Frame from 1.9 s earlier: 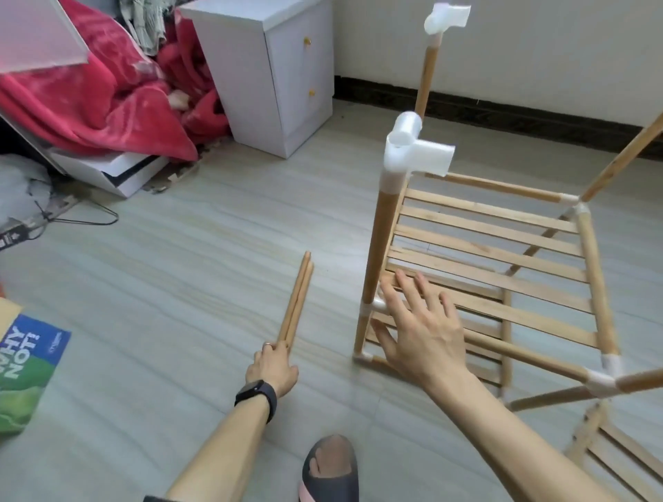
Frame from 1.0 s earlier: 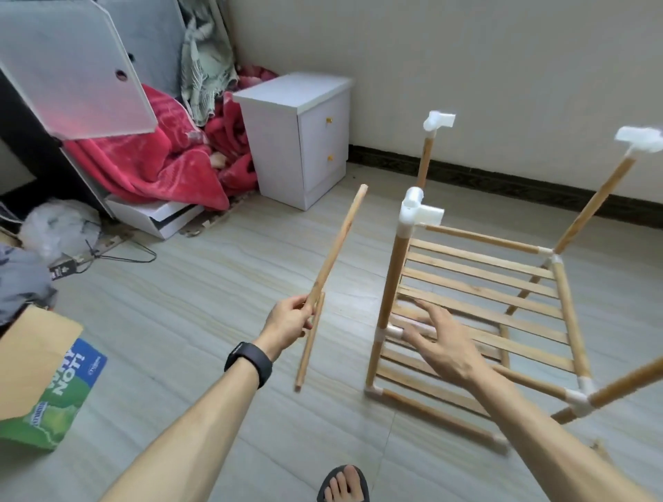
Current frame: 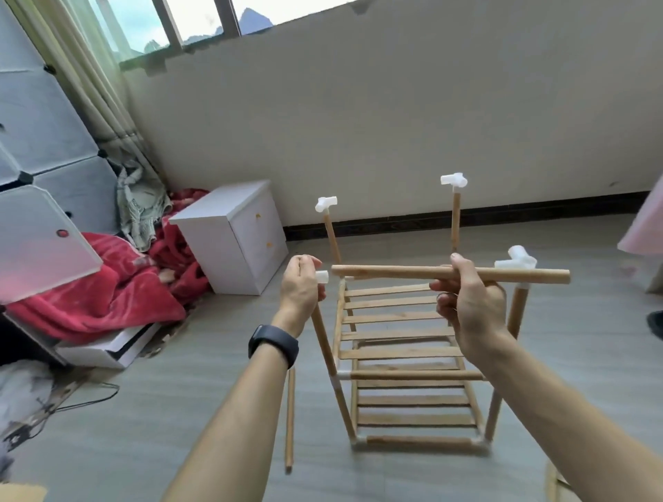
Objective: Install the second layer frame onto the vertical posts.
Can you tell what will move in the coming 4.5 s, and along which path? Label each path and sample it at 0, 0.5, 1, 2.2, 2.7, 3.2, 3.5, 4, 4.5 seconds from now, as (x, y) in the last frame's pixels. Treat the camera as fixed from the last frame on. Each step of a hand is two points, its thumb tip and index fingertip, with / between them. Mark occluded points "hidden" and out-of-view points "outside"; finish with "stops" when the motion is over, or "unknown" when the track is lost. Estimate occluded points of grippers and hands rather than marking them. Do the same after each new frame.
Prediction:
wooden rod: (451, 273) (443, 273) (427, 269) (390, 273) (390, 272) (390, 275) (389, 274) (388, 274) (397, 272)
left hand: (303, 255)/(319, 265) (300, 257)/(317, 264) (299, 261)/(316, 268) (460, 265)/(435, 268) (453, 267)/(430, 265) (454, 272)/(430, 271) (453, 271)/(431, 269) (457, 270)/(434, 269) (310, 257)/(304, 256)
right hand: (454, 255)/(437, 269) (441, 255)/(428, 271) (412, 255)/(407, 270) (523, 241)/(513, 273) (524, 250)/(514, 276) (520, 251)/(514, 279) (516, 255)/(511, 281) (507, 254)/(501, 276) (506, 248)/(501, 271)

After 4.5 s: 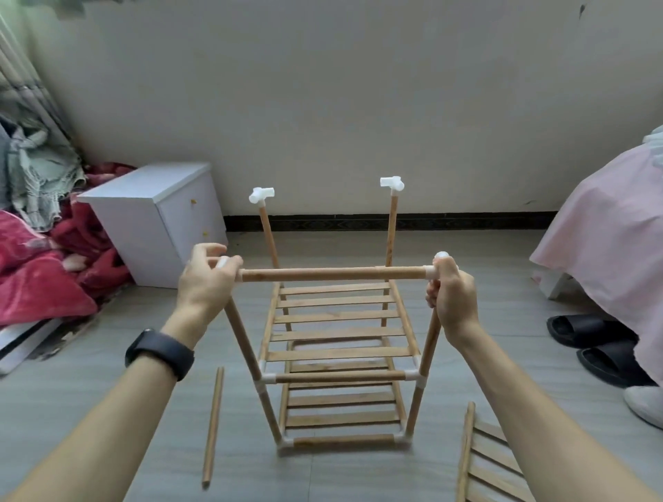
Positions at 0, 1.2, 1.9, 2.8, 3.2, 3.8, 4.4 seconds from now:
wooden rack with white connectors: (338, 326) (337, 328) (355, 324) (358, 323) (352, 324) stops
wooden rod: (334, 274) (427, 242) (415, 200) (361, 189) (345, 188) stops
left hand: (237, 255)/(231, 252) (308, 278)/(302, 255) (328, 292)/(337, 273) (249, 253)/(256, 258) (251, 254)/(262, 265) (232, 268)/(279, 289) (247, 265)/(265, 278)
right hand: (438, 257)/(432, 280) (386, 323)/(366, 328) (444, 273)/(464, 264) (465, 265)/(458, 298) (445, 257)/(449, 280) (464, 249)/(459, 278) (457, 250)/(456, 278)

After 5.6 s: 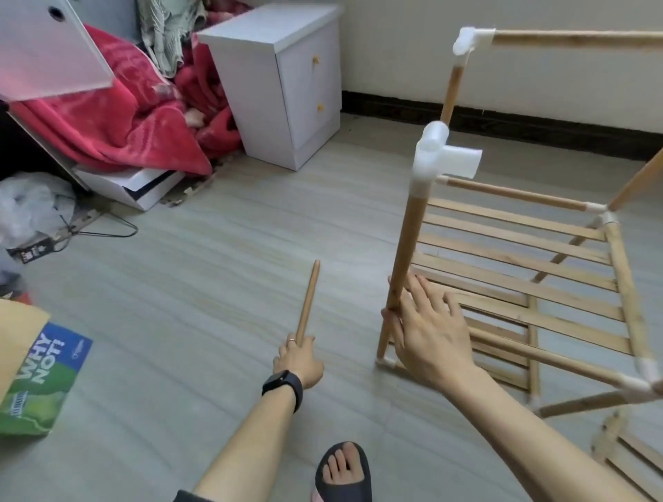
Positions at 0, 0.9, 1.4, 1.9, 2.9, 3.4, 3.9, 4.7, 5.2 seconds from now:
wooden rack with white connectors: (518, 269) (518, 269) (518, 269) (518, 269) (507, 279) (523, 292) (539, 287) (555, 299) (559, 294)
wooden rod: (306, 311) (301, 325) (336, 399) outside outside outside outside (650, 212) (638, 211)
left hand: (317, 359)/(312, 335) (295, 342)/(297, 350) (349, 220)/(333, 233) (462, 78)/(433, 90) (423, 132)/(455, 138) (425, 132)/(451, 146) (447, 123)/(450, 122) outside outside
right hand: (389, 308)/(398, 280) (389, 318)/(398, 289) (376, 361)/(386, 303) outside outside/(653, 190) (567, 170)/(501, 194) outside outside outside

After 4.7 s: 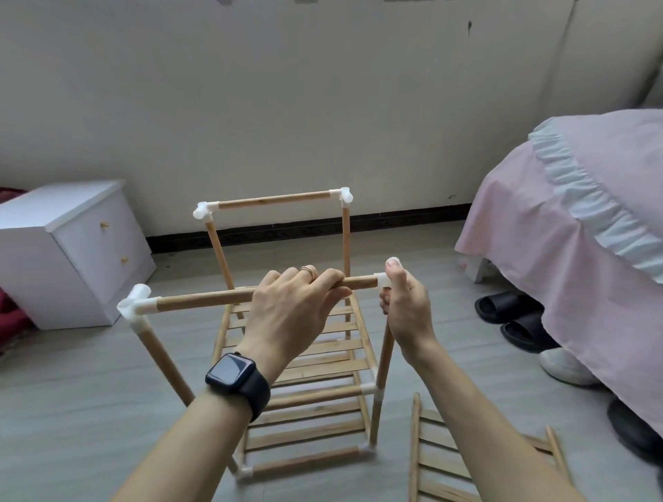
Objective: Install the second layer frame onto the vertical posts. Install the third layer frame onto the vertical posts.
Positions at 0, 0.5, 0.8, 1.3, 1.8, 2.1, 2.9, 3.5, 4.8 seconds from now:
wooden rack with white connectors: (302, 347) (298, 343) (292, 343) (284, 340) (285, 339) (286, 337) stops
slatted wooden shelf panel: (471, 461) (471, 461) (471, 461) (471, 461) (471, 461) (471, 461) (488, 476) (498, 446) hidden
left hand: (342, 283)/(333, 276) (277, 274)/(272, 264) (154, 281)/(166, 287) (149, 284)/(163, 294) (141, 289)/(164, 300) (141, 281)/(124, 279) (331, 395)/(324, 361) (325, 405)/(327, 367) (131, 178)/(154, 156)
right hand: (390, 259)/(382, 288) (381, 260)/(377, 288) (372, 260)/(373, 287) (366, 262)/(368, 282) (370, 257)/(371, 281) (371, 249)/(362, 277) (406, 493)/(424, 495) (428, 461)/(436, 463) (432, 240)/(472, 220)

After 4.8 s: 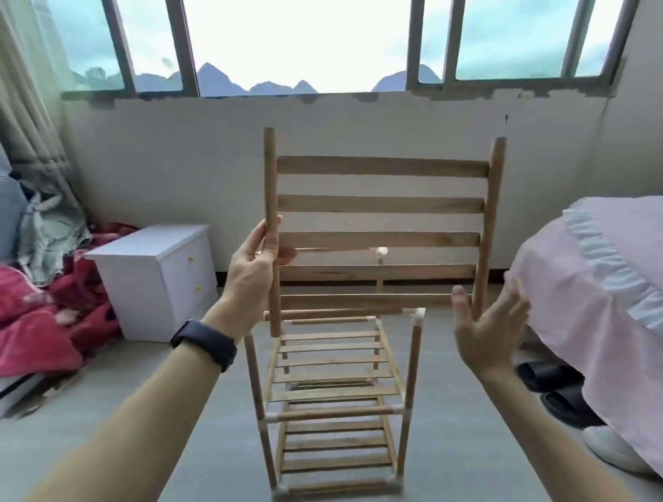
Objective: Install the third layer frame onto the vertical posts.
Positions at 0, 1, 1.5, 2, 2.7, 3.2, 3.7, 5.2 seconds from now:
wooden rack with white connectors: (334, 367) (334, 367) (334, 367) (334, 367) (334, 367) (323, 367) (305, 381) (309, 385)
slatted wooden shelf panel: (380, 236) (321, 226) (324, 237) (326, 254) (320, 268) (319, 268) (305, 272) (308, 284)
left hand: (271, 234)/(281, 222) (242, 265)/(247, 262) (247, 272)/(250, 269) (249, 284)/(255, 286) (245, 290)/(253, 297) (246, 280)/(240, 279) (336, 330)/(325, 331) (325, 331)/(312, 332)
right hand: (454, 289)/(487, 279) (399, 260)/(399, 276) (398, 268)/(397, 280) (399, 273)/(396, 287) (399, 279)/(393, 293) (388, 289)/(378, 294) (338, 302)/(337, 305) (327, 310)/(331, 314)

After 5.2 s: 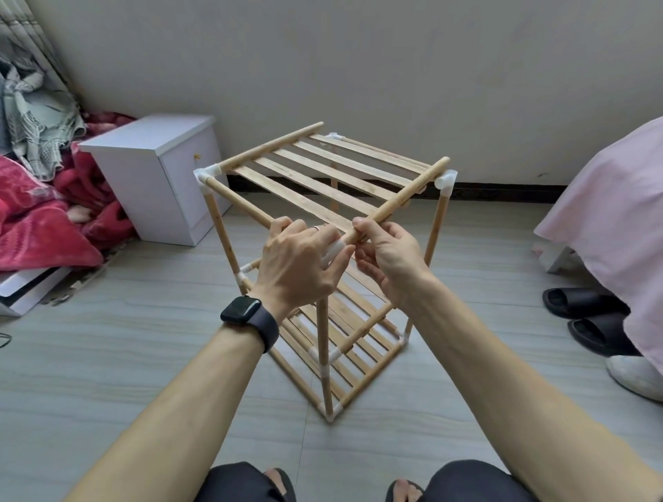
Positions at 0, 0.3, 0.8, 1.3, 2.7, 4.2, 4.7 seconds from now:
wooden rack with white connectors: (326, 300) (326, 303) (319, 293) (315, 288) (340, 320) (372, 310) (376, 308)
wooden rod: (254, 212) (254, 212) (254, 212) (254, 212) (377, 258) (288, 195) (288, 195)
slatted wooden shelf panel: (331, 178) (328, 176) (317, 176) (310, 179) (355, 196) (390, 188) (390, 187)
left hand: (349, 245)/(333, 244) (345, 244)/(326, 244) (274, 191)/(287, 198) (301, 201)/(315, 202) (252, 214)/(269, 233) (326, 242)/(325, 247) (332, 245)/(327, 245)
right hand: (353, 219)/(357, 224) (349, 221)/(350, 228) (365, 200)/(359, 210) (370, 202)/(362, 210) (287, 255)/(293, 233) (355, 243)/(354, 238) (359, 242)/(356, 234)

